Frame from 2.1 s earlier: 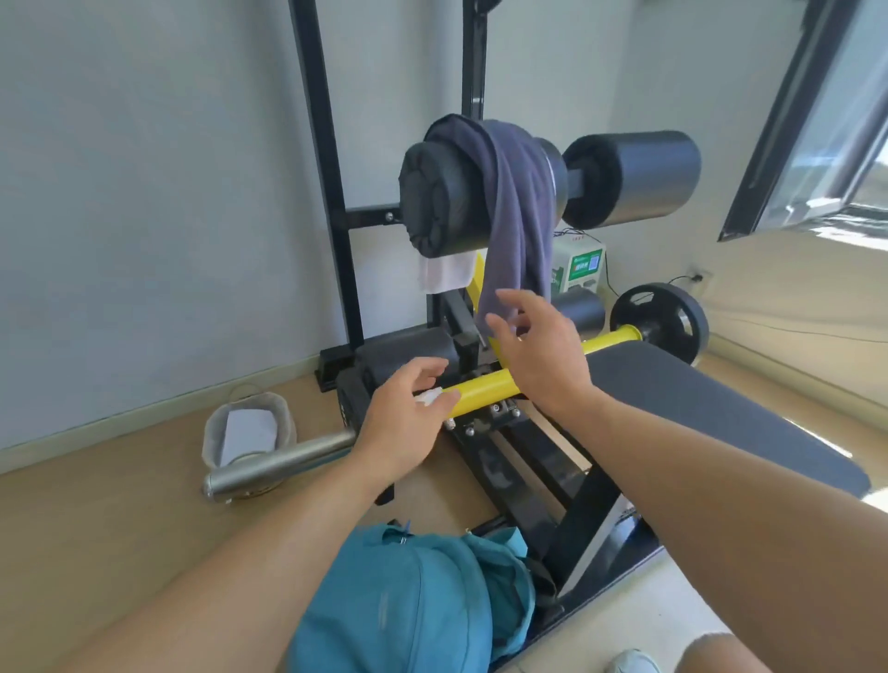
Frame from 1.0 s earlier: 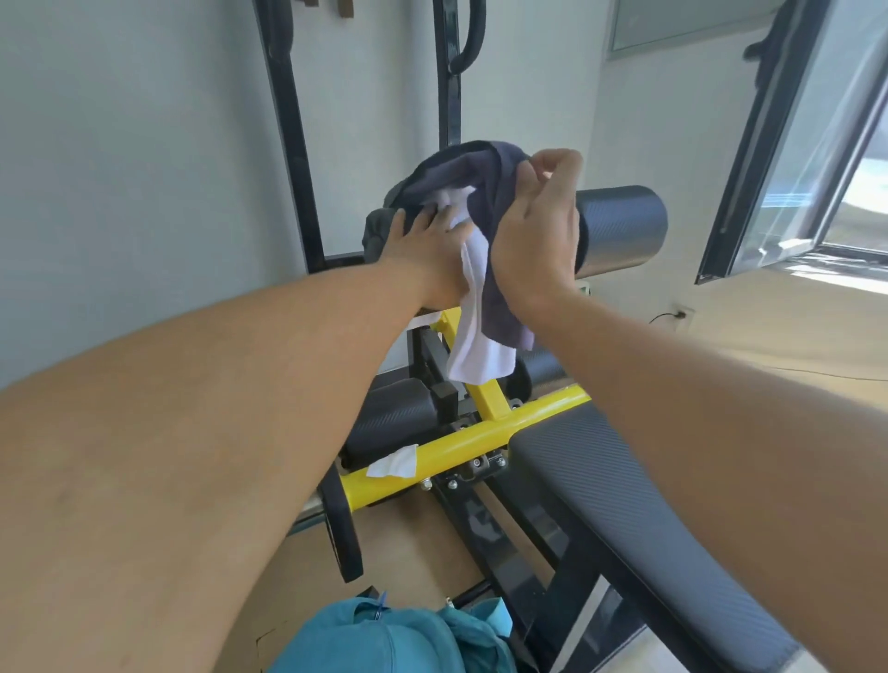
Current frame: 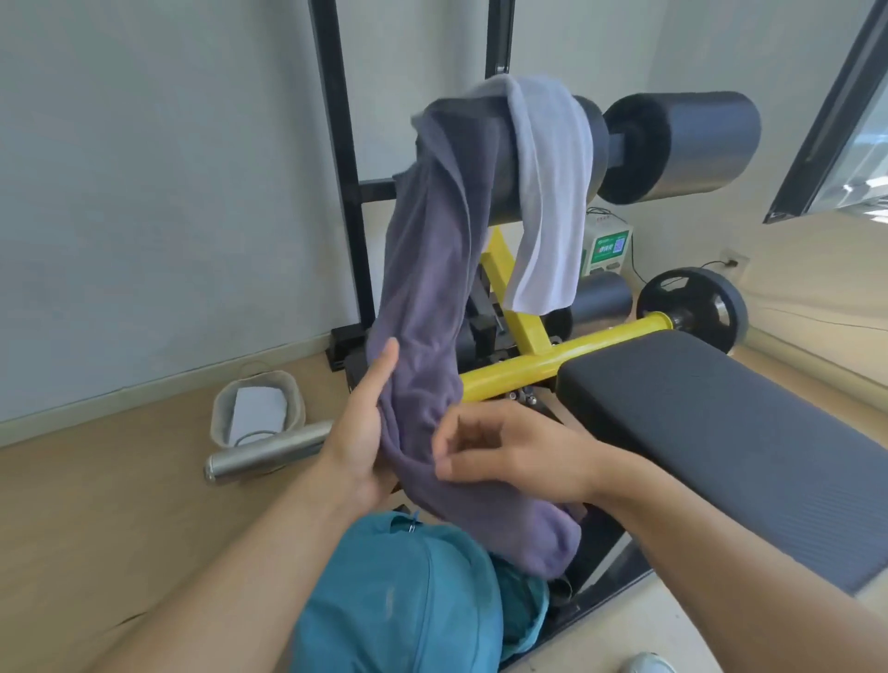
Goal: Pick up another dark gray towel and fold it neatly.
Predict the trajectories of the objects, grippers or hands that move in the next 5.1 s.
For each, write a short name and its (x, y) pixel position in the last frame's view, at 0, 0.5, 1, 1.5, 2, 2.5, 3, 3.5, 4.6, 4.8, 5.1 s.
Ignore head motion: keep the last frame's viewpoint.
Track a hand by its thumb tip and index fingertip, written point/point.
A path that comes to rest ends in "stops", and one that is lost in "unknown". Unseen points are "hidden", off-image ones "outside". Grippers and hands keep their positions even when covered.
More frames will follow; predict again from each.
dark gray towel: (423, 326) (437, 490) (452, 471) (482, 581) (458, 561) (447, 545) (485, 568) (432, 596) (500, 568) (480, 567) (456, 509)
left hand: (402, 343)/(436, 363) (424, 390)/(447, 422) (388, 425)/(396, 441) (439, 414)/(471, 450) (451, 442)/(465, 463) (407, 395)/(412, 428) (427, 433)/(437, 496) (423, 419)/(482, 491) (474, 465)/(487, 475) (466, 473)/(462, 462) (441, 443)/(463, 458)
right hand: (438, 465)/(443, 468) (477, 412)/(463, 426) (521, 368)/(507, 378) (446, 459)/(427, 455) (446, 469)/(445, 440) (469, 503)/(465, 488) (437, 550)/(438, 514) (418, 522)/(420, 460) (444, 472)/(477, 471) (459, 458)/(466, 455) (458, 447)/(460, 446)

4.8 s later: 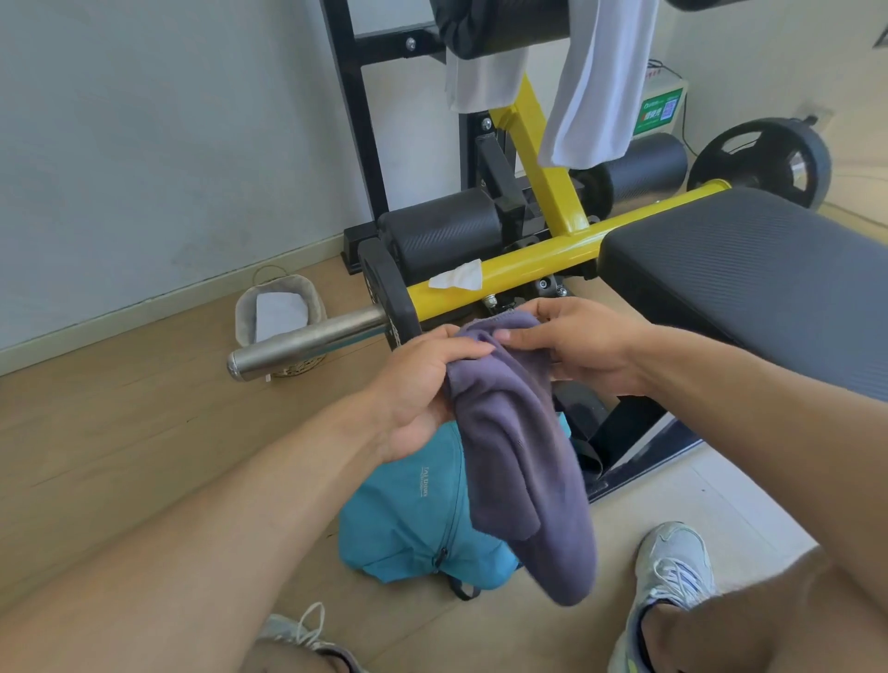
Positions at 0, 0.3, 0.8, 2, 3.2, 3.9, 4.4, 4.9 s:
dark gray towel: (516, 444) (489, 388) (485, 416) (492, 422) (443, 415) (489, 445) (478, 435) (475, 456)
left hand: (499, 349)/(493, 342) (469, 320)/(494, 338) (442, 319)/(461, 334) (468, 377)/(491, 351) (432, 347)/(415, 400) (453, 332)/(464, 350) (443, 335)/(470, 343) (461, 354)/(476, 366)
right hand: (490, 336)/(497, 336) (489, 324)/(491, 324) (500, 306)/(483, 326) (478, 308)/(480, 310) (491, 341)/(492, 341) (469, 342)/(464, 335) (465, 344)/(455, 336) (478, 365)/(484, 350)

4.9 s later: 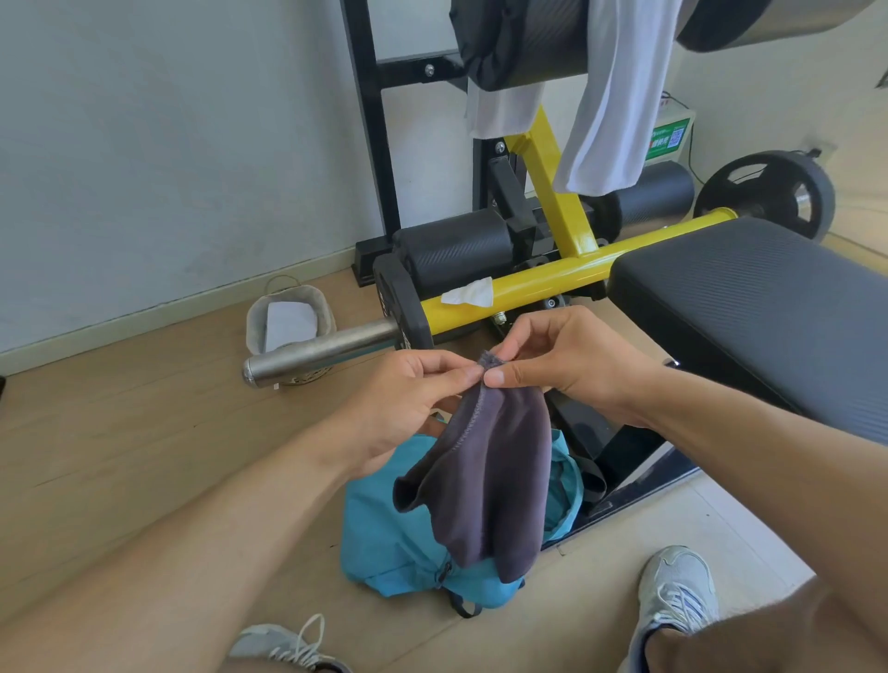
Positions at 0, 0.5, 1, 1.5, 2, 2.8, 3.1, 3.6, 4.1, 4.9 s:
dark gray towel: (488, 469) (507, 467) (498, 423) (478, 420) (486, 468) (468, 431) (502, 442) (482, 428) (493, 486) (439, 402)
left hand: (477, 369)/(491, 382) (495, 467)/(488, 427) (392, 386)/(399, 402) (396, 349)/(395, 361) (458, 371)/(461, 376) (429, 386)/(426, 356) (467, 424)/(441, 391) (476, 405)/(440, 368) (513, 400)/(472, 414) (387, 299)/(392, 309)
right hand: (494, 381)/(500, 366) (495, 369)/(498, 372) (569, 319)/(572, 357) (582, 318)/(574, 336) (464, 372)/(481, 381) (471, 368)/(476, 364) (515, 356)/(514, 350) (519, 370)/(526, 358) (494, 419)/(497, 391) (508, 449)/(510, 434)

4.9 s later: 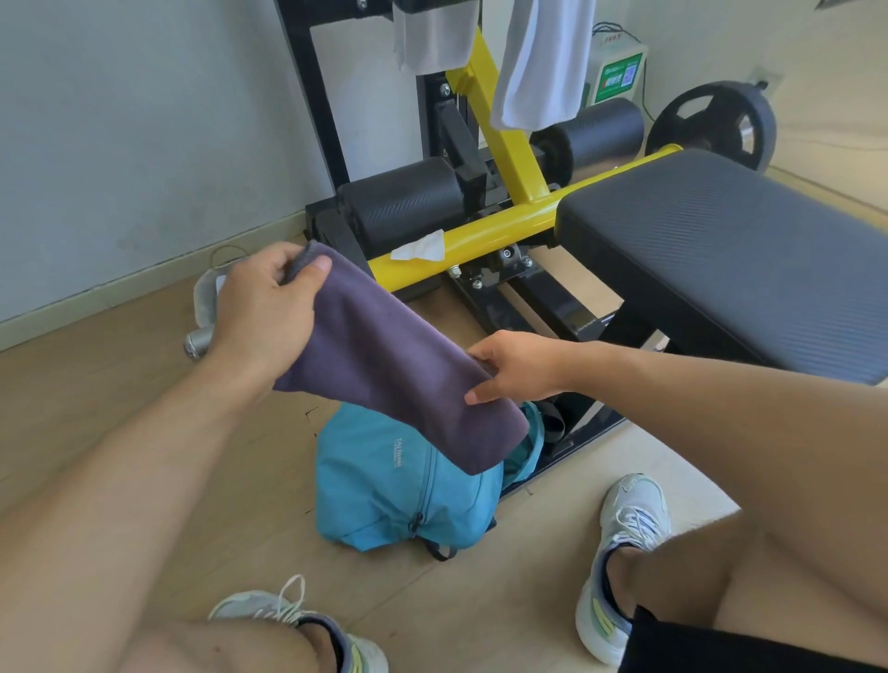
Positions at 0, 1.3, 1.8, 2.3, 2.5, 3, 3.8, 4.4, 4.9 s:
dark gray towel: (388, 358) (475, 414) (467, 408) (458, 424) (474, 419) (468, 434) (458, 423) (456, 360) (392, 432)
left hand: (320, 254)/(327, 264) (475, 352)/(480, 324) (439, 315)/(464, 330) (450, 323)/(467, 352) (443, 339)/(477, 354) (452, 334)/(478, 344) (463, 352)/(455, 355) (406, 304)/(403, 317) (421, 333)/(378, 335)
right hand: (462, 398)/(465, 384) (464, 327)/(463, 289) (463, 328)/(469, 309) (457, 343)/(454, 315) (447, 339)/(436, 303) (453, 333)/(451, 314) (454, 366)/(466, 345) (476, 303)/(495, 280) (406, 473)/(384, 435)

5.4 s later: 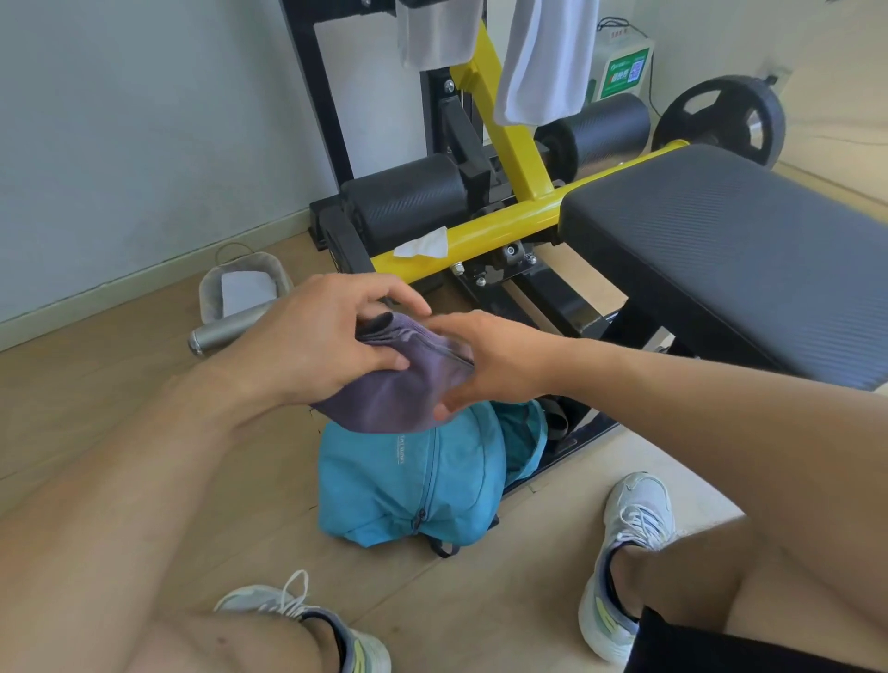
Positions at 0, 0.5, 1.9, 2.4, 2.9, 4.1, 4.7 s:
dark gray towel: (402, 382) (402, 400) (447, 412) (439, 401) (430, 343) (452, 396) (461, 372)
left hand: (408, 361)/(427, 318) (328, 322)/(341, 329) (420, 328)/(429, 368) (418, 388)/(420, 393) (343, 260)/(399, 329) (432, 386)/(422, 358) (420, 344)/(406, 334)
right hand: (433, 416)/(419, 350) (511, 423)/(496, 420) (422, 388)/(423, 348) (455, 354)/(421, 329) (457, 323)/(439, 321) (479, 417)/(442, 390) (462, 381)/(464, 367)

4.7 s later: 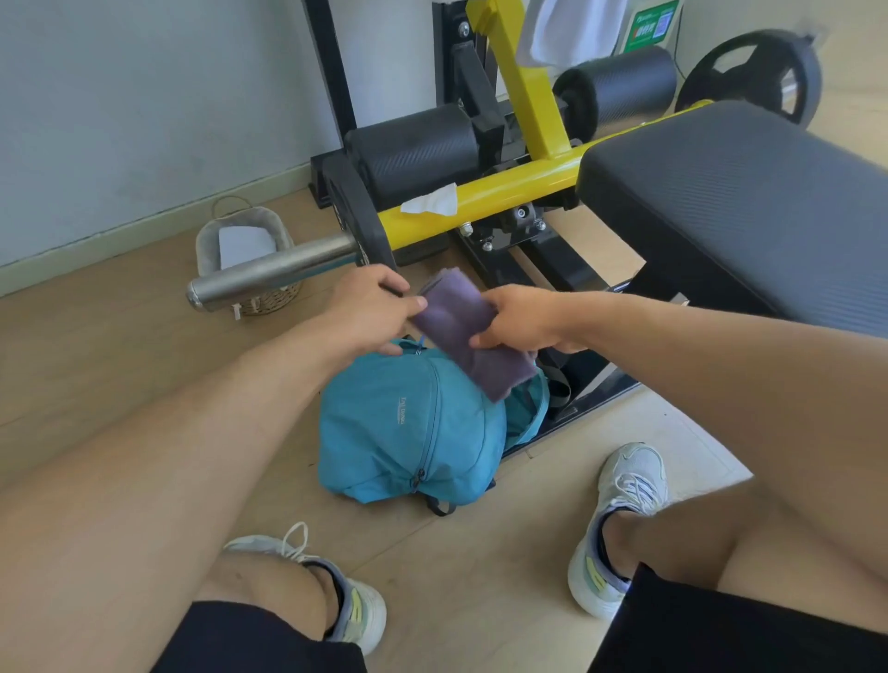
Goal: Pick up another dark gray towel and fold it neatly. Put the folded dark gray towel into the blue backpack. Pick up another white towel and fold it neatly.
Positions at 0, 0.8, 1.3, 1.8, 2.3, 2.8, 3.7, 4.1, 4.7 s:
dark gray towel: (469, 333) (439, 443) (362, 443) (456, 389) (439, 390) (432, 396) hidden hidden hidden
white towel: (572, 28) (572, 28) (572, 28) (572, 28) (572, 28) (572, 28) (572, 28) outside (512, 302)
blue backpack: (420, 423) (420, 423) (445, 391) (404, 403) (400, 401) (398, 415) (428, 388) stops
left hand: (428, 301)/(413, 291) (429, 357)/(406, 356) (419, 395)/(379, 376) (390, 353)/(391, 365) (392, 366)/(389, 374) (370, 378)/(368, 382) (465, 140)/(465, 106) (435, 127)/(416, 76) (454, 296)/(439, 305)
right hand: (469, 342)/(471, 328) (436, 458)/(439, 446) (373, 465)/(373, 445) (461, 395)/(460, 389) (432, 393)/(455, 391) (438, 402)/(442, 377) outside (546, 13)/outside (500, 237)/(480, 246)

